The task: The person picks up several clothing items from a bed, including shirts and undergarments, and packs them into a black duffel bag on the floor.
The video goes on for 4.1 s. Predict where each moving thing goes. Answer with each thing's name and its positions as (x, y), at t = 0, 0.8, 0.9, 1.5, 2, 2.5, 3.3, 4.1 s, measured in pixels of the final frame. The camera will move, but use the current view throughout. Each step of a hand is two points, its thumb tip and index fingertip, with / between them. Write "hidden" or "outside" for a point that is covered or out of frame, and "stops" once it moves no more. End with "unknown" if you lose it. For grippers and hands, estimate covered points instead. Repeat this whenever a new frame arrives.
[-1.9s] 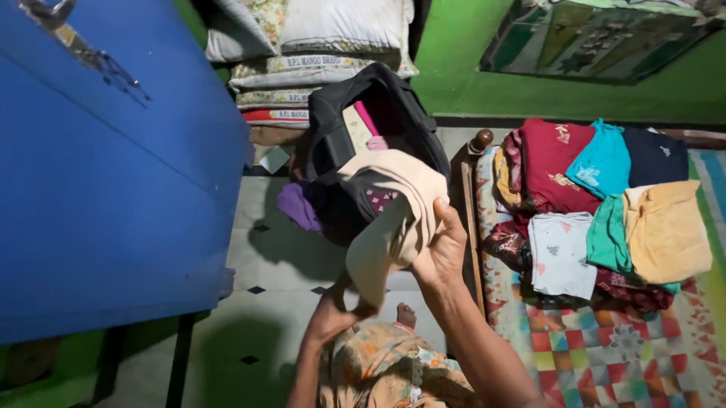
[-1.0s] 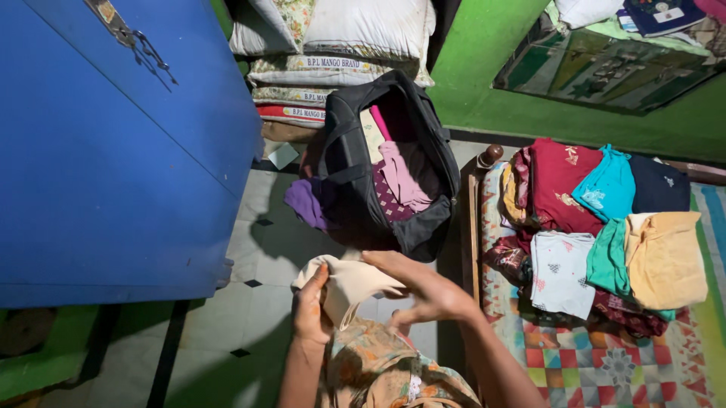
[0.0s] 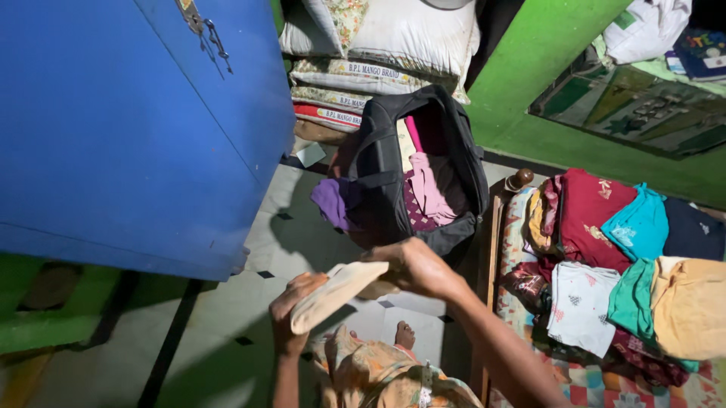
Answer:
cream beige garment: (338, 290) (327, 297) (328, 301) (343, 278) (359, 253) (378, 248) (392, 222) (340, 295)
left hand: (322, 298)/(319, 280) (305, 288)/(302, 284) (296, 293)/(298, 287) (303, 303)/(299, 288) (322, 270)/(330, 266) (360, 303)/(339, 254) (299, 278)/(310, 267) (299, 300)/(292, 287)
right hand: (382, 275)/(363, 257) (377, 288)/(377, 282) (378, 271)/(378, 265) (376, 263)/(375, 260) (375, 293)/(357, 255) (402, 224)/(380, 219) (469, 220)/(443, 200) (402, 266)/(393, 266)

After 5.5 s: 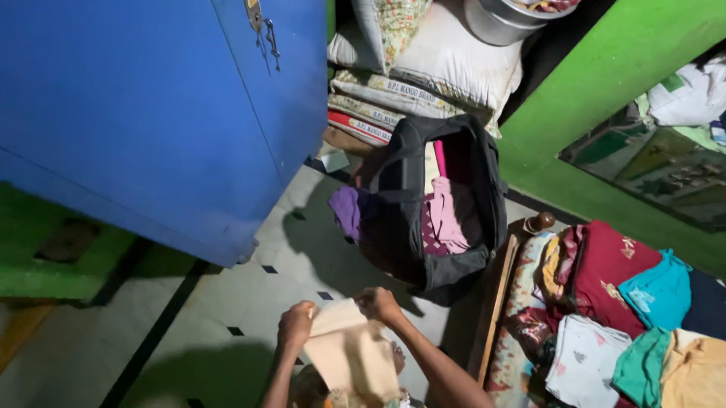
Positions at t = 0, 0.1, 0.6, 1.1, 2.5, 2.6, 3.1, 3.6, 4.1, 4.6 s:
cream beige garment: (349, 349) (344, 343) (345, 268) (337, 250) (359, 277) (364, 281) (378, 260) (390, 266) (383, 296) (404, 300)
left hand: (311, 312)/(317, 303) (306, 298)/(309, 291) (308, 291)/(306, 274) (307, 249)/(272, 210) (324, 268)/(323, 258) (332, 273)/(330, 263) (390, 322)/(366, 247) (360, 299)/(374, 278) (352, 287)/(362, 282) (363, 306)/(365, 294)
right hand: (358, 301)/(356, 293) (359, 291)/(357, 285) (377, 273)/(386, 245) (375, 228)/(395, 181) (409, 275)/(407, 264) (403, 285)/(402, 264) (387, 264)/(374, 266) (400, 288)/(393, 293) (420, 298)/(415, 281) (449, 309)/(452, 297)

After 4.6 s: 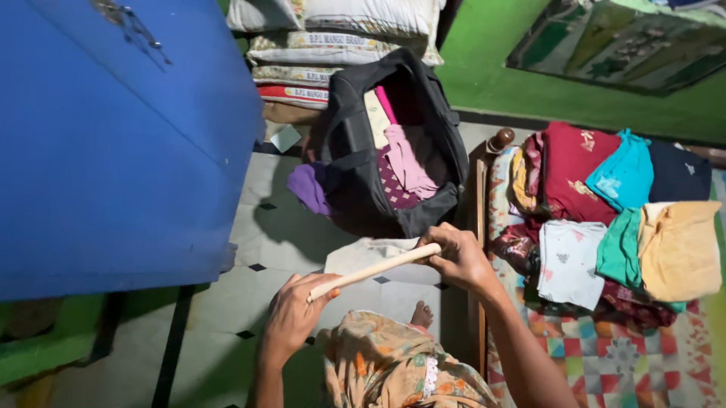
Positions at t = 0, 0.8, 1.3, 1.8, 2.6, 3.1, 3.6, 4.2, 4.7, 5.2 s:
cream beige garment: (374, 267) (554, 202) (601, 154) (553, 197) (532, 197) (534, 197) (544, 190) (564, 187) (554, 208) (538, 204)
left hand: (334, 289)/(335, 275) (564, 170)/(569, 156) (545, 224)/(570, 207) (506, 250)/(520, 239) (502, 198)/(499, 206) (507, 192)/(496, 200) (516, 229)/(533, 209) (528, 205)/(543, 197) (522, 222)/(527, 219) (527, 167)/(523, 152)
right hand: (423, 260)/(421, 248) (633, 197)/(638, 190) (635, 247)/(635, 236) (572, 274)/(573, 266) (575, 206)/(575, 196) (592, 240)/(604, 220) (575, 247)/(572, 221) (611, 241)/(607, 228) (607, 258)/(605, 247) (579, 201)/(599, 186)

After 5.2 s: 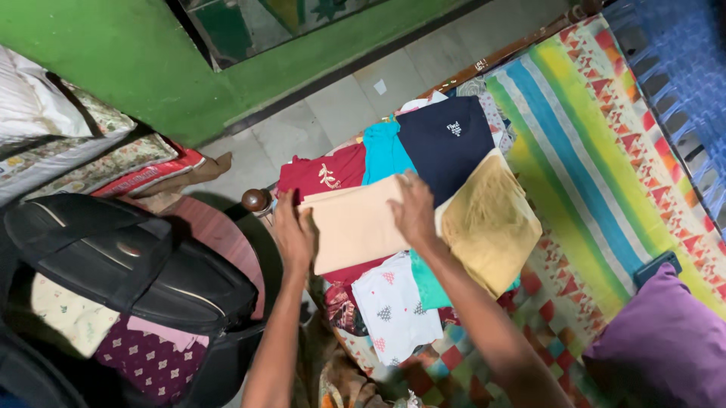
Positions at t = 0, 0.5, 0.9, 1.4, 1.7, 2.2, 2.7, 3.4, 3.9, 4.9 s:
cream beige garment: (356, 224) (359, 224) (365, 218) (364, 227) (365, 228) (367, 291) (323, 376) (213, 386) (193, 345) (190, 348)
left hand: (308, 209)/(295, 192) (322, 232)/(299, 209) (367, 267)/(375, 263) (304, 248)/(320, 240) (323, 229)/(325, 233) (321, 306)/(323, 286) outside/(273, 382) outside/(161, 381) (162, 323)/(165, 309) (208, 356)/(163, 338)
right hand: (389, 203)/(397, 176) (395, 237)/(401, 214) (416, 237)/(410, 234) (403, 249)/(397, 239) (403, 221)/(392, 223) (407, 287)/(394, 278) (363, 372)/(351, 351) (239, 390)/(251, 360) (197, 369)/(204, 377) (214, 383)/(211, 365)

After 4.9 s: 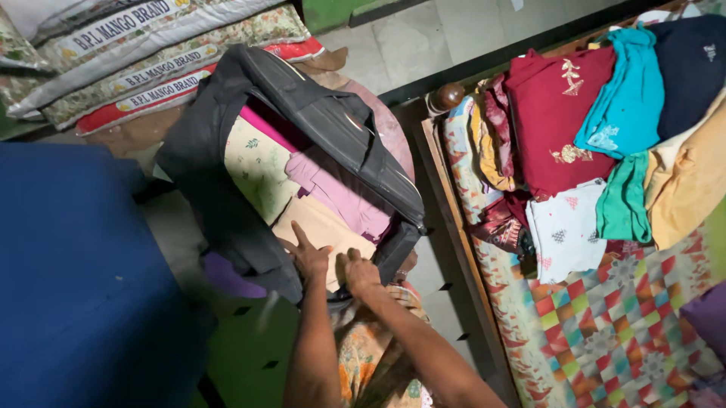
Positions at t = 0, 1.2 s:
left hand: (333, 247)/(292, 222) (332, 236)/(331, 202)
right hand: (349, 271)/(341, 256) (361, 256)/(354, 221)

